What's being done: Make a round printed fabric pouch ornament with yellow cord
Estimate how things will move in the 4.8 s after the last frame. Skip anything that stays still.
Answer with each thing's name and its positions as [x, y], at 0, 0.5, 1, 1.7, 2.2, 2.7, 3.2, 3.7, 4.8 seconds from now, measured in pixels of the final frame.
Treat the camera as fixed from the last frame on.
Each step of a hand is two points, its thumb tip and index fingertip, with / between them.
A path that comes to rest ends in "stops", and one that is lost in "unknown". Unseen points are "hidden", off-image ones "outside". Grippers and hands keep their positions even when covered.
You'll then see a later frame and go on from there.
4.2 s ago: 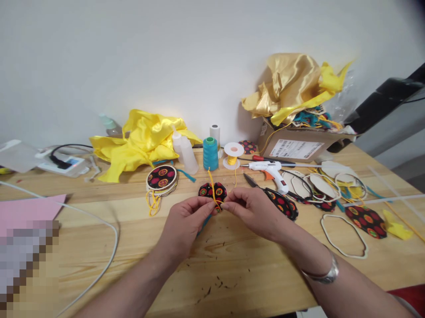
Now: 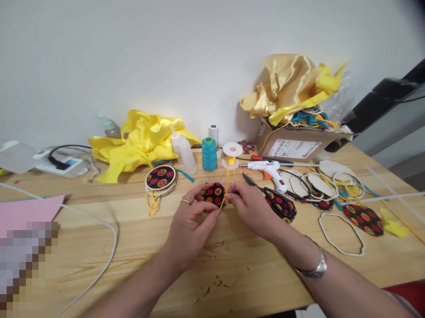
yellow braided cord: [225, 194] [222, 195] [220, 195] [220, 194] [220, 195] [212, 194] [213, 196] [211, 194] [221, 195]
left hand: [217, 209]/[221, 211] [222, 217]/[226, 222] [223, 212]/[226, 203] [220, 210]/[223, 211] [219, 209]/[221, 210] [212, 202]/[214, 203] [213, 202]/[215, 206] [212, 199]/[212, 201] [219, 207]/[222, 210]
right hand: [229, 194]/[231, 202] [220, 200]/[226, 206] [221, 204]/[223, 210] [220, 205]/[224, 210] [219, 205]/[222, 210] [224, 200]/[224, 209] [223, 206]/[220, 212] [218, 215]/[217, 216] [217, 203]/[221, 209]

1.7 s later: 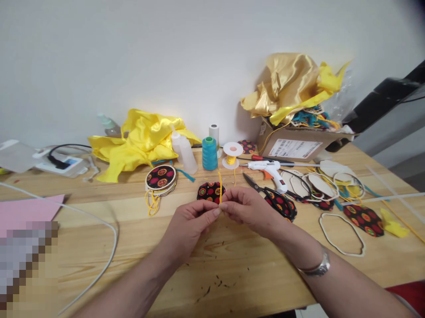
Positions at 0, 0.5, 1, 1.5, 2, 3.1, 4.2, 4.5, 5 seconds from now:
yellow braided cord: [220, 194] [220, 194] [212, 194] [214, 196] [211, 194] [221, 195] stops
left hand: [220, 210]/[223, 211] [219, 209]/[221, 210] [212, 202]/[215, 203] [214, 202]/[215, 206] [212, 199]/[212, 201] [219, 207]/[222, 210] [221, 208]/[222, 217] [217, 206]/[220, 207] [216, 217]/[229, 218]
right hand: [220, 205]/[224, 210] [220, 205]/[223, 210] [225, 200]/[225, 209] [224, 206]/[221, 212] [219, 215]/[218, 216] [218, 203]/[222, 209] [222, 207]/[224, 212] [226, 199]/[228, 206] [221, 199]/[227, 204]

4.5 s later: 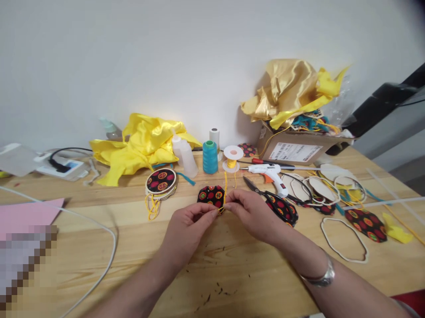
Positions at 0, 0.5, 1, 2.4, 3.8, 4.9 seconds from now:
yellow braided cord: [224, 197] [224, 197] [221, 196] [220, 199] [214, 199] [223, 198]
left hand: [218, 210]/[221, 211] [216, 221]/[229, 222] [219, 214]/[222, 203] [220, 211]/[221, 216] [216, 206]/[217, 206] [222, 211]/[223, 220]
right hand: [226, 203]/[229, 210] [222, 203]/[228, 208] [222, 207]/[224, 213] [219, 209]/[224, 213] [226, 199]/[223, 210] [220, 206]/[225, 213]

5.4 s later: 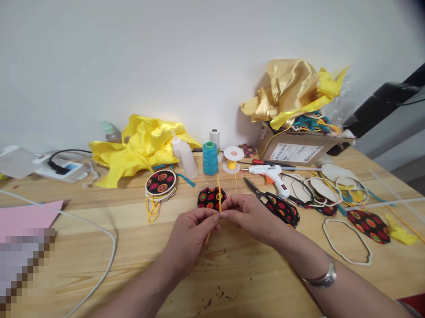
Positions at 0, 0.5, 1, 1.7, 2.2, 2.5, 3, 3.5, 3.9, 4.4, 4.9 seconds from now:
yellow braided cord: [220, 202] [220, 203] [225, 198] [221, 198] [217, 200] [217, 200] [217, 202] [217, 202] [217, 202] [212, 201] [210, 200]
left hand: [221, 214]/[221, 224] [221, 213]/[222, 225] [217, 214]/[220, 217] [224, 228]/[225, 225] [225, 220]/[227, 212] [219, 217]/[226, 216] [221, 216]/[224, 220] [221, 214]/[223, 219] [222, 214]/[222, 220] [216, 210]/[217, 214] [214, 205]/[214, 208]
right hand: [222, 215]/[223, 215] [222, 211]/[223, 217] [229, 203]/[230, 209] [224, 208]/[226, 213] [223, 211]/[222, 216] [223, 210]/[223, 216] [222, 210]/[224, 217] [221, 210]/[223, 215] [222, 211]/[224, 215] [224, 209]/[219, 214] [221, 218]/[219, 220]

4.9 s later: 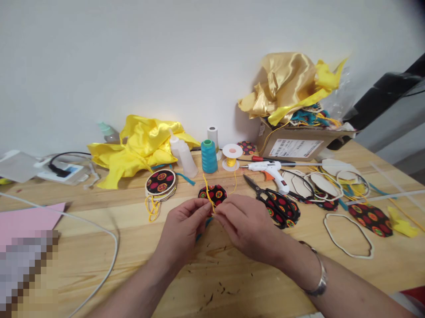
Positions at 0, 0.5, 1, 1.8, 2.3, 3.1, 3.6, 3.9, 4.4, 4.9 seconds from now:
yellow braided cord: [209, 198] [212, 197] [220, 199] [223, 198] [218, 198] [225, 197] [222, 196] [220, 195] [217, 197] [216, 196]
left hand: [213, 203]/[213, 206] [215, 206]/[214, 207] [221, 212]/[224, 214] [221, 214]/[223, 220] [220, 212]/[220, 220] [216, 216]/[222, 217] [222, 225]/[229, 225] [224, 213]/[221, 204] [222, 212]/[226, 216] [220, 212]/[224, 215]
right hand: [220, 216]/[218, 217] [213, 238]/[217, 238] [215, 206]/[218, 211] [219, 205]/[225, 213] [221, 210]/[223, 214] [229, 198]/[229, 205] [221, 202]/[226, 208] [225, 204]/[226, 212] [222, 207]/[224, 213] [221, 208]/[224, 213]

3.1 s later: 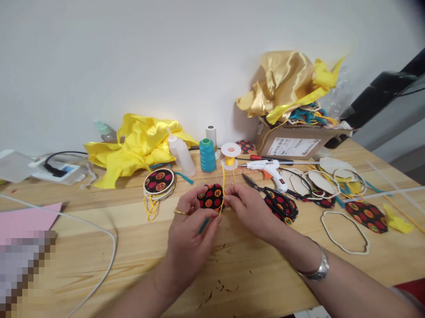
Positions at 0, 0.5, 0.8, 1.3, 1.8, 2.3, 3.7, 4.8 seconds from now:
yellow braided cord: [223, 196] [220, 194] [218, 194] [216, 195] [215, 195] [210, 197] [211, 199] [217, 198]
left hand: [214, 214]/[220, 215] [220, 223]/[228, 223] [222, 212]/[219, 202] [220, 211]/[224, 215] [219, 211]/[222, 213] [215, 207]/[216, 209] [212, 203]/[213, 204] [217, 208]/[219, 210]
right hand: [227, 197]/[228, 204] [220, 200]/[225, 206] [223, 203]/[225, 210] [221, 205]/[223, 212] [220, 206]/[222, 212] [222, 206]/[217, 210] [224, 198]/[220, 206] [212, 212]/[216, 208]

